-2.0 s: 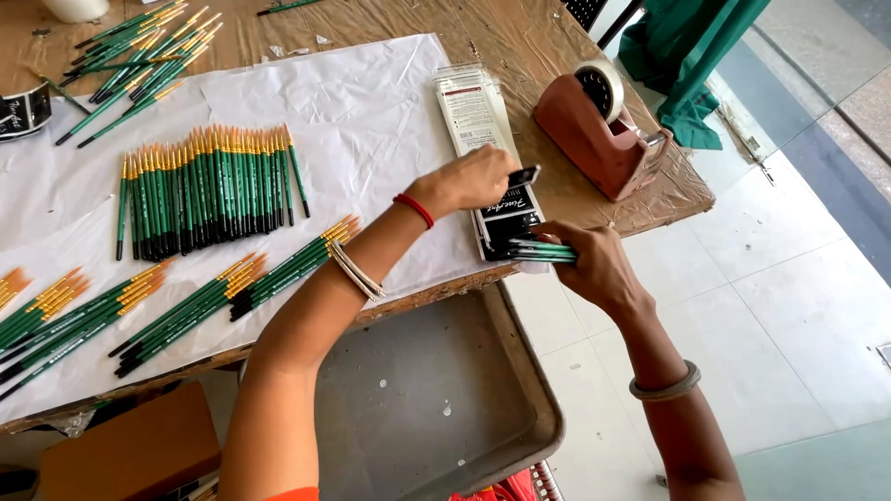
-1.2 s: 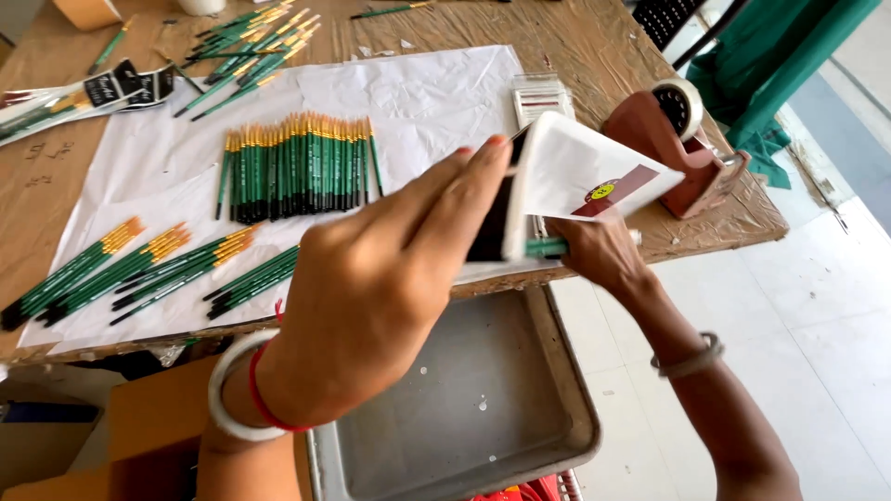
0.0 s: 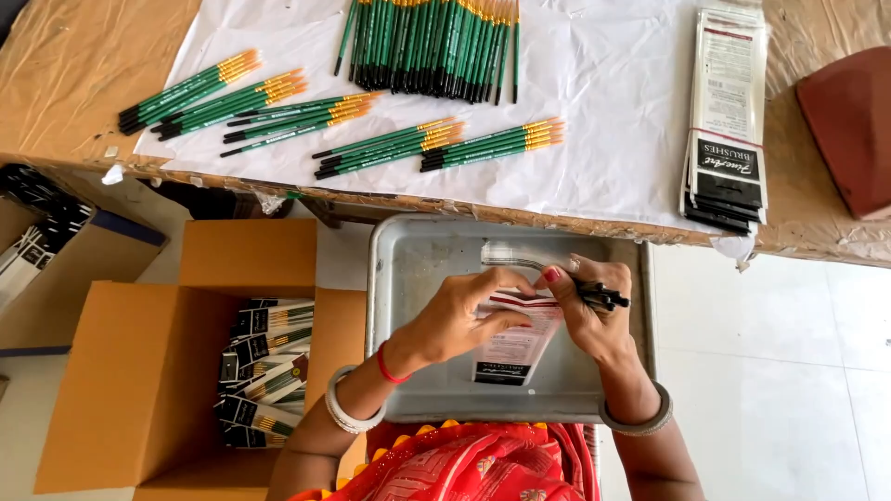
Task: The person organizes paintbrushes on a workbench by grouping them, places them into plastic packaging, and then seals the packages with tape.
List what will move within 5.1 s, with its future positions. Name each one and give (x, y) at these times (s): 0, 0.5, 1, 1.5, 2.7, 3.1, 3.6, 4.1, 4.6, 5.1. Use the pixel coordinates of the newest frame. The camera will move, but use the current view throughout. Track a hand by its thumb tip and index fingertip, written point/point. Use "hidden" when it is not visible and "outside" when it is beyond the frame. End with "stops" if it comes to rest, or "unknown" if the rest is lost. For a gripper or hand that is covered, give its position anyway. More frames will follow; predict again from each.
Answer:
bunch of green paintbrushes: (596, 295) (704, 351) (560, 252) (538, 275) hidden hidden hidden hidden hidden hidden
plastic brush sleeve: (515, 327) (526, 311) (520, 309) (512, 304) (518, 342) (520, 360) (527, 339) (526, 337) (515, 329) (550, 319)
plastic brush sleeves: (515, 313) (529, 298) (516, 298) (512, 293) (500, 260) (510, 266) (505, 284) (496, 282) (485, 276) (405, 242)
left hand: (526, 324)/(528, 287) (531, 315)/(552, 303) (524, 305)/(541, 285) (515, 295)/(511, 288) (510, 277)/(521, 270) (527, 306)/(537, 271) (515, 311)/(530, 279) (511, 312)/(519, 296) (503, 299)/(504, 288) (423, 242)/(410, 198)
right hand: (546, 267)/(544, 280) (657, 309)/(622, 318) (656, 282)/(632, 229) (635, 351)/(573, 268) (542, 328)/(530, 322) (539, 297)/(535, 266) (736, 271)/(734, 255) (582, 312)/(581, 310) (559, 304)/(559, 294) (504, 359)/(504, 293)

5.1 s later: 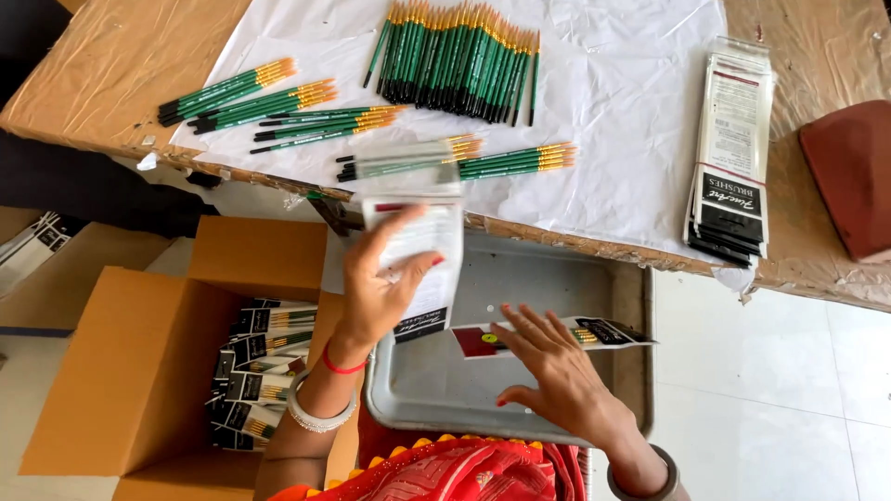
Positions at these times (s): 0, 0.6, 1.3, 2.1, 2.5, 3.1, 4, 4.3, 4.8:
bunch of green paintbrushes: (512, 163) (512, 163) (491, 178) (648, 186) (590, 243) (536, 296) hidden hidden hidden
plastic brush sleeve: (550, 337) (545, 355) stops
plastic brush sleeve: hidden (500, 332) (476, 352) (492, 310) (512, 325) (538, 302) (522, 366) (522, 378) (523, 362)
plastic brush sleeves: (415, 250) (503, 318) (468, 338) (488, 296) (507, 305) (523, 274) (507, 283) (515, 282) (519, 304)
left hand: (432, 252)/(423, 209) (500, 353)/(502, 312) (465, 367)/(476, 350) (494, 310)/(498, 278) (517, 309)/(524, 288) (532, 314)/(512, 305) (515, 308)/(532, 293) (531, 326)/(543, 289) (515, 334)/(538, 304)
right hand: (503, 374)/(506, 309) (534, 303)/(524, 318) (494, 196)/(496, 160) (622, 188)/(609, 184) (547, 264)/(536, 255) (515, 341)/(522, 297) (589, 325)/(594, 311) (541, 320)/(535, 288) (695, 346)/(688, 327)

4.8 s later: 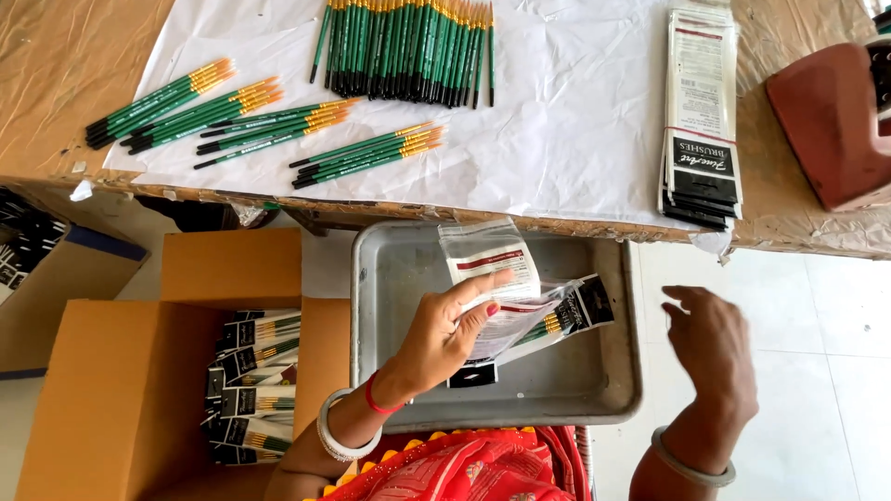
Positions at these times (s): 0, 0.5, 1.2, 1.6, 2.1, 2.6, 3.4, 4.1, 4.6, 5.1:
bunch of green paintbrushes: (366, 153) (366, 153) (366, 153) (366, 153) (366, 153) (349, 170) (679, 136) (501, 250) hidden hidden
plastic brush sleeve: (501, 334) (485, 342) (476, 327) (487, 363) (504, 372) stops
plastic brush sleeve: hidden hidden hidden hidden (451, 343) (450, 335) (465, 267) (485, 283) (498, 317) (493, 337)
plastic brush sleeves: (490, 276) (470, 279) (450, 265) (422, 256) (447, 328) (443, 322) (456, 250) (472, 260) (451, 306) (472, 257)
left hand: (490, 306)/(510, 274) (478, 305)/(485, 290) (461, 297)/(446, 289) (434, 285)/(425, 242) (457, 349)/(454, 330) (446, 353)/(450, 333) (462, 259)/(468, 221) (488, 280)/(466, 272) (442, 279)/(450, 247) (475, 283)/(493, 264)
right hand: (673, 295)/(665, 277) (551, 298)/(549, 299) (500, 323)/(514, 273) (490, 345)/(484, 296) (455, 286)/(464, 306) (371, 185)/(372, 151) (653, 139)/(612, 159) (648, 245)/(594, 198) (495, 341)/(486, 339) (557, 291)/(564, 276)

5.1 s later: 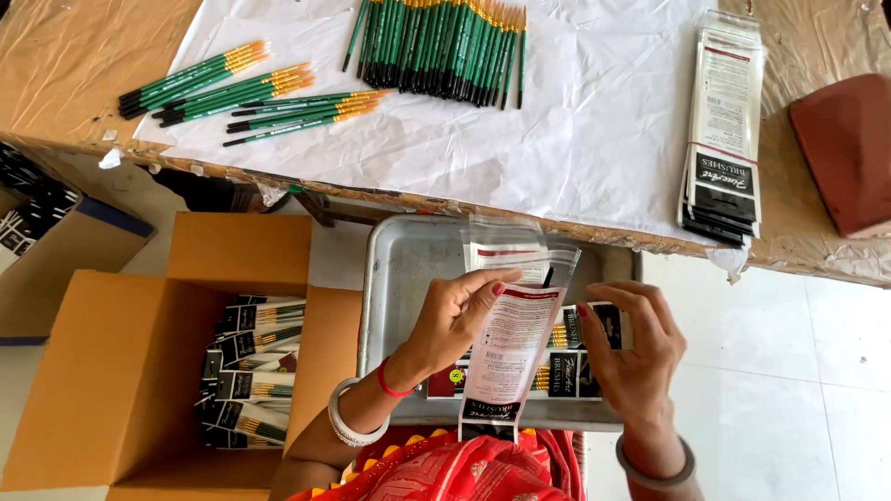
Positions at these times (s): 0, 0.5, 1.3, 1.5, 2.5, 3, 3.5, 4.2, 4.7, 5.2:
plastic brush sleeve: (512, 345) (506, 353) (506, 319) (502, 310) (512, 290) (545, 301) (541, 300) (505, 367) (514, 286) (503, 376)
plastic brush sleeves: (498, 264) (502, 264) (500, 248) (499, 242) (509, 250) (525, 268) (517, 268) (501, 286) (491, 250) (479, 271)
left hand: (500, 290)/(518, 273) (501, 305)/(515, 282) (500, 285)/(511, 258) (499, 278)/(508, 249) (512, 286)/(525, 260) (524, 312)/(541, 282) (509, 301)/(524, 272) (476, 326)/(498, 328) (492, 295)/(478, 285) (493, 305)/(488, 256)
right hand: (582, 306)/(590, 291) (584, 307)/(560, 280) (551, 279)/(550, 258) (541, 274)/(545, 262) (536, 294)/(537, 274) (546, 297)/(554, 275) (588, 312)/(594, 291) (599, 330)/(582, 334) (538, 316)/(545, 277) (484, 321)/(508, 229)

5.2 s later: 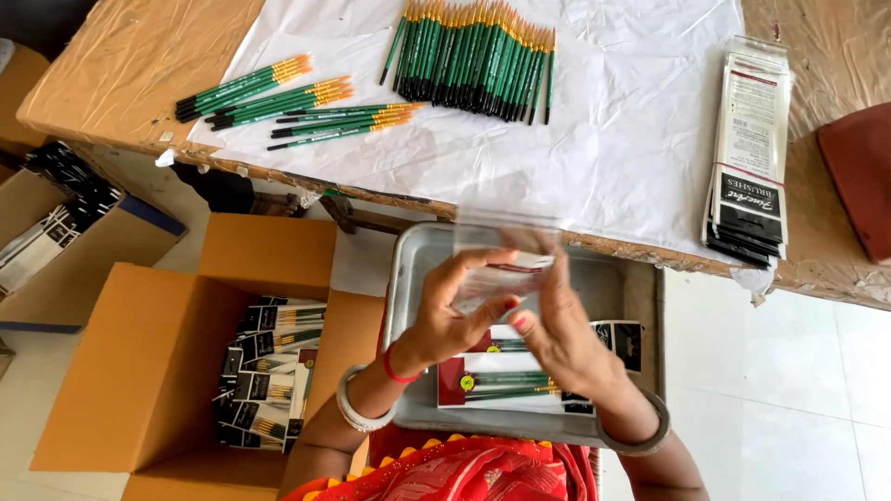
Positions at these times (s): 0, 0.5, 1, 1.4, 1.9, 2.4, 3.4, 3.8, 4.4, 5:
bunch of green paintbrushes: (344, 122) (344, 122) (334, 118) (316, 141) (585, 117) (599, 248) hidden hidden hidden hidden
plastic brush sleeve: hidden (470, 316) (469, 321) (466, 312) (478, 295) (499, 260) (537, 349) (528, 350) (521, 350) (514, 361)
plastic brush sleeves: (501, 271) (452, 304) (444, 306) (438, 295) (453, 281) (490, 249) (473, 354) (495, 318) (518, 286) (494, 294)
left hand: (513, 305)/(511, 257) (473, 334)/(473, 317) (455, 346)/(461, 334) (446, 333)/(453, 322) (464, 321)/(467, 316) (483, 286)/(506, 274) (500, 309)/(521, 289) (518, 294)/(533, 275) (519, 312)/(543, 281) (502, 305)/(511, 288)
right hand: (504, 319)/(531, 232) (468, 276)/(481, 289) (367, 142)/(362, 98) (335, 155)/(337, 135) (596, 98)/(588, 133) (599, 253)/(588, 282) (538, 365)/(525, 358) (594, 314)/(600, 305) (612, 272)/(604, 261) (574, 309)/(574, 305)

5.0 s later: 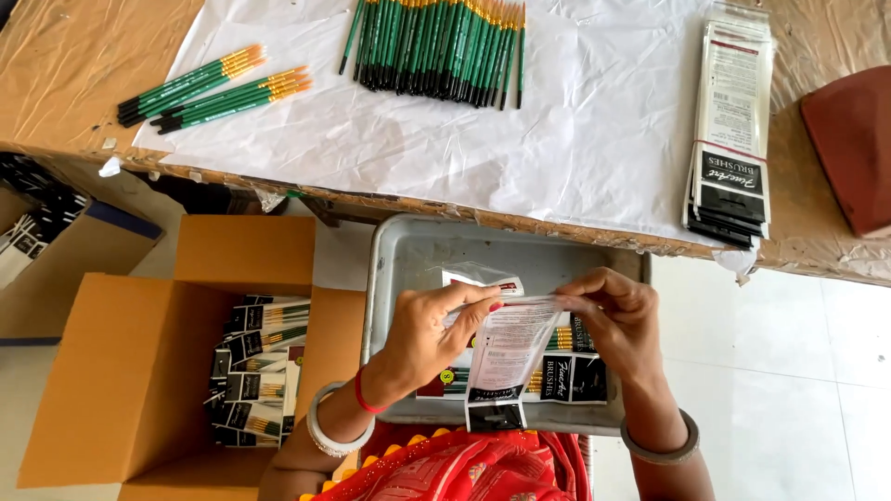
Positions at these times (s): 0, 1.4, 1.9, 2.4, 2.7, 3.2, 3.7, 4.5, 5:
bunch of green paintbrushes: (231, 100) (231, 100) (231, 100) (218, 126) (307, 82) (706, 197) (528, 247) hidden hidden
plastic brush sleeve: (507, 355) (525, 334) stops
plastic brush sleeves: (480, 295) (432, 345) (424, 332) (404, 323) (409, 322) (476, 239) (513, 259) (497, 334) (492, 353)
left hand: (489, 307)/(497, 288) (457, 329)/(454, 285) (412, 349)/(397, 349) (394, 338)/(391, 330) (396, 337)/(387, 338) (467, 275)/(472, 248) (501, 277)/(480, 272) (491, 289)/(503, 285) (507, 316)/(518, 301)
right hand: (564, 302)/(564, 298) (492, 282)/(480, 282) (278, 129)/(261, 97) (222, 139)/(220, 119) (303, 108)/(315, 86) (679, 157)/(632, 234) (582, 180)/(541, 147) (527, 351)/(518, 339) (511, 306)/(511, 284)

